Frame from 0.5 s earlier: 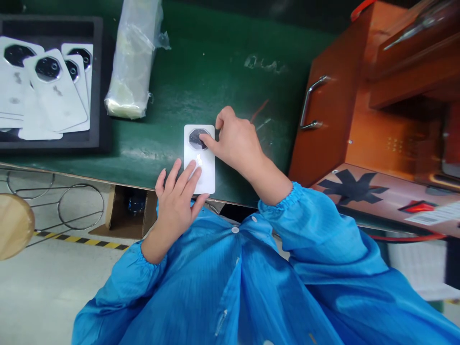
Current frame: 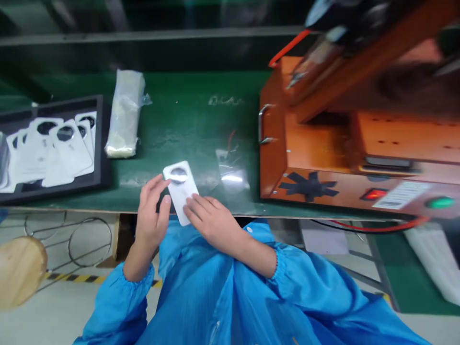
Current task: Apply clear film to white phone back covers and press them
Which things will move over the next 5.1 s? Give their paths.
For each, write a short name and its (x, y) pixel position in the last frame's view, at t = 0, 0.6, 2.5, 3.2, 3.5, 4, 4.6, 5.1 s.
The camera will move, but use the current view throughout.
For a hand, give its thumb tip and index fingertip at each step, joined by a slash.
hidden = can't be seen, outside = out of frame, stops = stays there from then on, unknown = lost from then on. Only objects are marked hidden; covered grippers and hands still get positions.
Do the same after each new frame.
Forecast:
white phone back cover: (183, 192) (197, 199) (442, 151) (408, 113) (398, 113) (378, 118) (370, 132) (394, 124)
white phone back cover: hidden hidden (442, 106) (288, 239) (274, 234) (280, 232) (304, 231) (289, 222)
left hand: (165, 197)/(168, 181) (162, 179)/(171, 168) (430, 59)/(417, 80) (307, 222)/(277, 224) (287, 216)/(265, 220) (292, 217)/(270, 221) (313, 228)/(287, 234) (298, 218)/(286, 222)
right hand: (188, 222)/(184, 208) (210, 227)/(202, 215) (454, 188)/(422, 172) (407, 147)/(383, 135) (412, 145)/(387, 132) (369, 135)/(375, 112) (347, 111)/(356, 103) (449, 188)/outside

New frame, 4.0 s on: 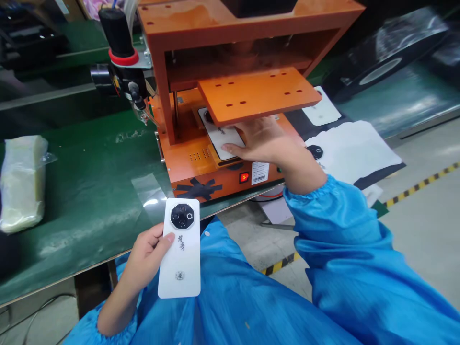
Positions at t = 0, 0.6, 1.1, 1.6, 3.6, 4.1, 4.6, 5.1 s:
white phone back cover: (221, 133) (225, 142) (226, 137) (226, 137) hidden hidden hidden hidden
white phone back cover: (180, 247) (193, 239) (190, 233) hidden hidden hidden hidden hidden
white phone back cover: hidden hidden hidden hidden outside outside (96, 220) (96, 220)
left hand: (178, 232)/(180, 238) (193, 236)/(186, 246) (193, 227)/(192, 232) (194, 219)/(189, 231) outside outside (134, 208)/(131, 200) (146, 212)/(146, 209)
right hand: (221, 146)/(222, 128) (202, 134)/(210, 125) (285, 161)/(299, 161) (283, 162)/(297, 162) unknown

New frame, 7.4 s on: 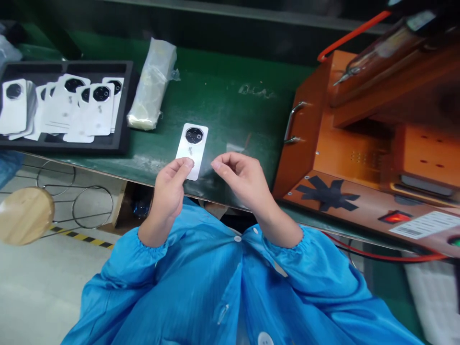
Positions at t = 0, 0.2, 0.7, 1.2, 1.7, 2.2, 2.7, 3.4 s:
white phone back cover: (191, 150) (191, 152) (202, 169) (203, 169) (203, 169) (202, 169) (188, 172) outside
small clear film piece: (207, 166) (208, 161) (200, 152) (201, 151) (201, 151) (201, 152) hidden hidden
left hand: (194, 160)/(195, 168) (192, 163)/(194, 158) (208, 197)/(201, 174) (209, 197)/(202, 172) (209, 197)/(202, 172) (208, 197)/(202, 172) (167, 173)/(166, 157) outside/(410, 161)
right hand: (208, 162)/(214, 170) (211, 156)/(218, 165) (207, 148)/(212, 158) (207, 148)/(211, 157) (206, 149)/(211, 155) (206, 148)/(212, 143) (196, 200)/(193, 187) outside

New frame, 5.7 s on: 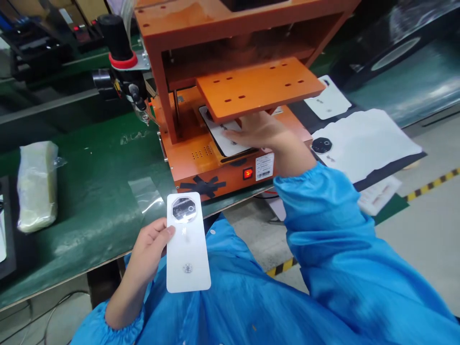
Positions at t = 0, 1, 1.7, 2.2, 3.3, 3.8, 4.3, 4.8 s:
white phone back cover: (187, 241) (187, 239) (202, 222) (212, 210) hidden hidden hidden hidden
white phone back cover: hidden (229, 134) (240, 132) (240, 132) hidden hidden hidden hidden
white phone back cover: outside outside outside outside outside outside outside (112, 226)
left hand: (181, 227)/(180, 231) (179, 227)/(180, 234) (194, 214)/(190, 224) (205, 211)/(198, 220) (149, 222)/(152, 212) (46, 253)/(51, 234) outside (135, 245)/(134, 235)

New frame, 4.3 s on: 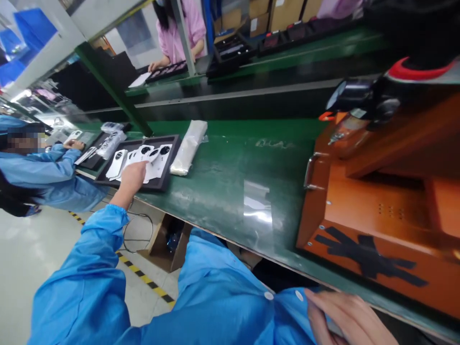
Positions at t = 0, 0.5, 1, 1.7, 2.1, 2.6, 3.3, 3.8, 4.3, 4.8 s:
white phone back cover: (140, 167) (216, 196) (213, 195) (213, 195) (213, 195) (212, 198) (220, 205) stops
small clear film piece: hidden hidden hidden (255, 206) (245, 214) (216, 205) (214, 191) stops
left hand: (143, 167)/(146, 164) (223, 224)/(225, 215) (252, 195)/(255, 188) (250, 213)/(260, 186) (236, 216)/(237, 217) (212, 209)/(213, 203) (221, 228)/(215, 207) stops
right hand: (305, 289)/(296, 289) (296, 272)/(285, 267) (265, 200)/(256, 195) (270, 209)/(266, 210) (249, 213)/(243, 207) (219, 199)/(226, 205) (218, 189)/(221, 195) (220, 188)/(221, 194) (220, 190)/(220, 194) (219, 186)/(223, 181)

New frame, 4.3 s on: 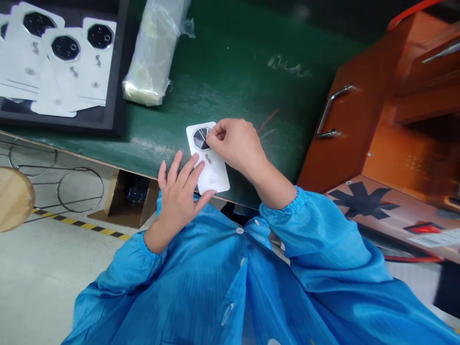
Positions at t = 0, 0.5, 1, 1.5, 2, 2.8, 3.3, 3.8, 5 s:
white phone back cover: hidden hidden hidden hidden hidden hidden outside outside (351, 250)
white phone back cover: (208, 158) (207, 158) (203, 157) (261, 208) outside outside outside outside (430, 148)
left hand: (215, 190)/(207, 163) (214, 189)/(207, 162) (206, 186)/(203, 163) (178, 141)/(179, 137) outside/(451, 186) outside outside outside (355, 247)/(322, 249)
right hand: (211, 138)/(212, 143) (208, 131)/(215, 124) (216, 171)/(211, 163) (319, 244)/(296, 221) outside outside outside outside outside

